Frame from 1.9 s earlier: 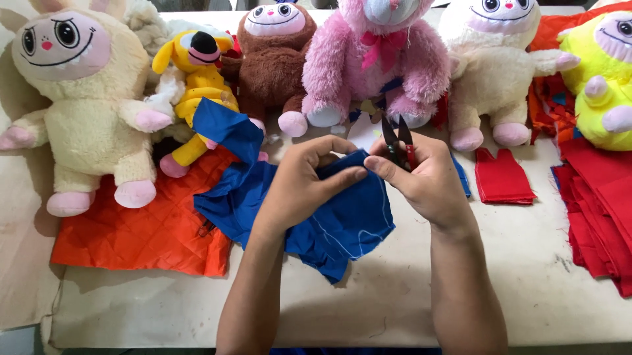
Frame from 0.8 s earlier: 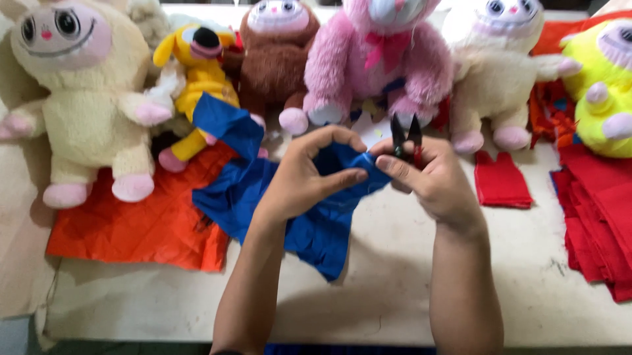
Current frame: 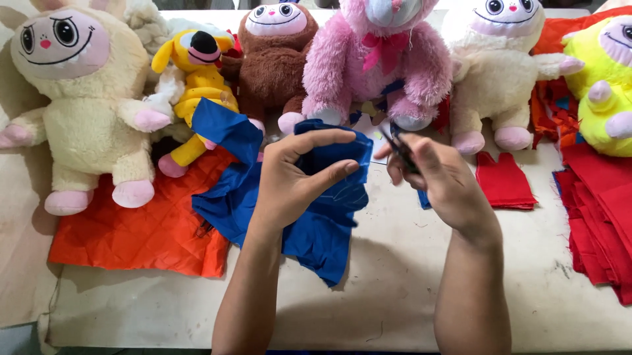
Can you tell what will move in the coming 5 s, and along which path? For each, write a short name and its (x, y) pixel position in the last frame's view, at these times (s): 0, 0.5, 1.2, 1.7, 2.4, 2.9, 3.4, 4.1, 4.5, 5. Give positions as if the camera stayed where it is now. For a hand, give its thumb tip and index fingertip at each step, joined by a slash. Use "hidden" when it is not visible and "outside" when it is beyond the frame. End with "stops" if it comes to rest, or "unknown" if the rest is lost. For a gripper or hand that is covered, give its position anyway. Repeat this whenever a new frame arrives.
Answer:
thread snips with red and green handles: (400, 148) (385, 160) (383, 159) (376, 163) (373, 161) (373, 158) (376, 160) (374, 166) (370, 157) (362, 153)
left hand: (356, 163)/(356, 133) (356, 178)/(355, 141) (350, 178)/(348, 136) (356, 187)/(356, 141) (350, 176)/(344, 124) (364, 186)/(361, 133) (356, 170)/(357, 125) (357, 187)/(364, 137) (359, 184)/(364, 131) (359, 175)/(356, 119)
right hand: (418, 137)/(379, 160) (393, 149)/(393, 184) (390, 151)/(394, 186) (383, 151)/(388, 193) (383, 150)/(383, 191) (383, 150)/(380, 187) (386, 147)/(384, 188) (381, 157)/(385, 194) (380, 151)/(380, 187) (376, 146)/(365, 181)

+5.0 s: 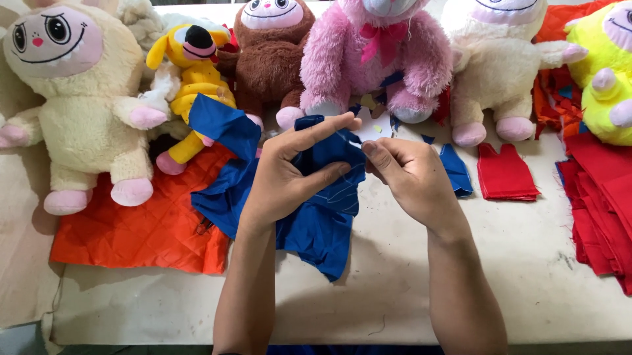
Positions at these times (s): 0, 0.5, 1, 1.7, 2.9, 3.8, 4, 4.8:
left hand: (357, 169)/(354, 112) (361, 174)/(360, 117) (343, 150)/(339, 106) (347, 152)/(342, 105) (354, 164)/(352, 114) (358, 163)/(357, 113) (343, 152)/(345, 108) (348, 158)/(346, 114)

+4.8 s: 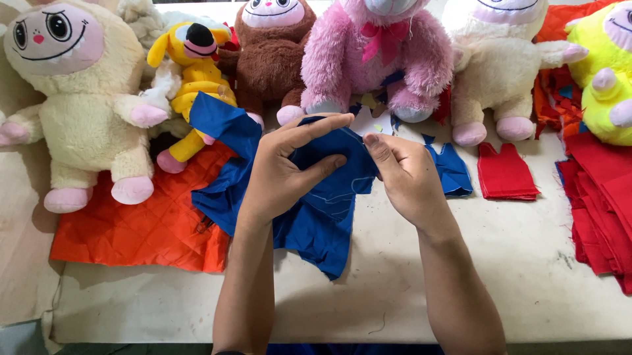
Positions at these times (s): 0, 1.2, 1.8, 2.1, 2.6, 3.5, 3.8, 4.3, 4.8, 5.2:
thread snips with red and green handles: (363, 142) (362, 147) (363, 149) (364, 146) (364, 148) stops
left hand: (350, 157)/(349, 112) (345, 156)/(341, 105) (348, 161)/(345, 109) (353, 166)/(352, 112) (347, 161)/(344, 110) (350, 176)/(353, 121) (351, 175)/(353, 119) (353, 179)/(357, 121) (353, 172)/(349, 110) (361, 181)/(360, 113)

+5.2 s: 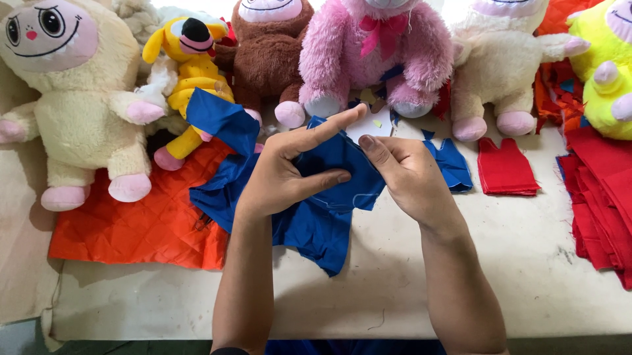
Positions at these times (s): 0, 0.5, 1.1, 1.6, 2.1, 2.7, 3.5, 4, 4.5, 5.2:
thread snips with red and green handles: (360, 148) (362, 145) (361, 145) (365, 139) (375, 136) (399, 132) (382, 153) (381, 145) (371, 145) (375, 144)
left hand: (358, 176)/(357, 106) (352, 174)/(350, 106) (353, 176)/(352, 106) (356, 172)/(355, 105) (352, 165)/(341, 90) (348, 159)/(361, 141) (348, 160)/(349, 123) (355, 165)/(358, 115) (354, 165)/(351, 112) (354, 165)/(350, 110)
right hand: (378, 135)/(362, 168) (365, 134)/(389, 170) (364, 134)/(380, 172) (368, 131)/(396, 165) (390, 128)/(354, 135) (361, 143)/(365, 144) (392, 135)/(389, 170) (389, 129)/(380, 165) (372, 130)/(383, 166) (379, 143)/(385, 168)

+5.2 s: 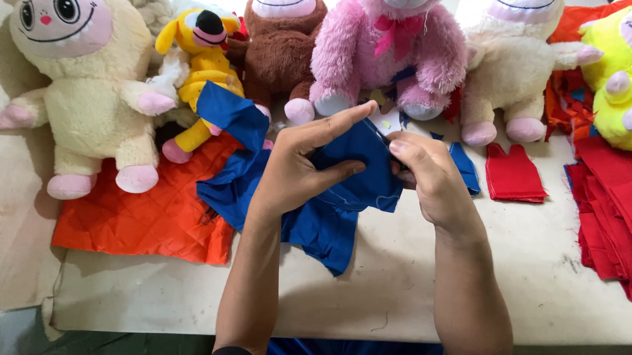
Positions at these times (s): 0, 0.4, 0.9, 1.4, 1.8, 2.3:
left hand: (368, 164)/(369, 108) (368, 171)/(370, 113) (368, 169)/(371, 108) (375, 177)/(381, 114) (375, 177)/(378, 113) (364, 161)/(365, 104)
right hand: (394, 142)/(398, 168) (389, 145)/(382, 167) (395, 143)/(394, 168) (395, 145)/(389, 171) (390, 141)/(397, 172) (393, 141)/(415, 170)

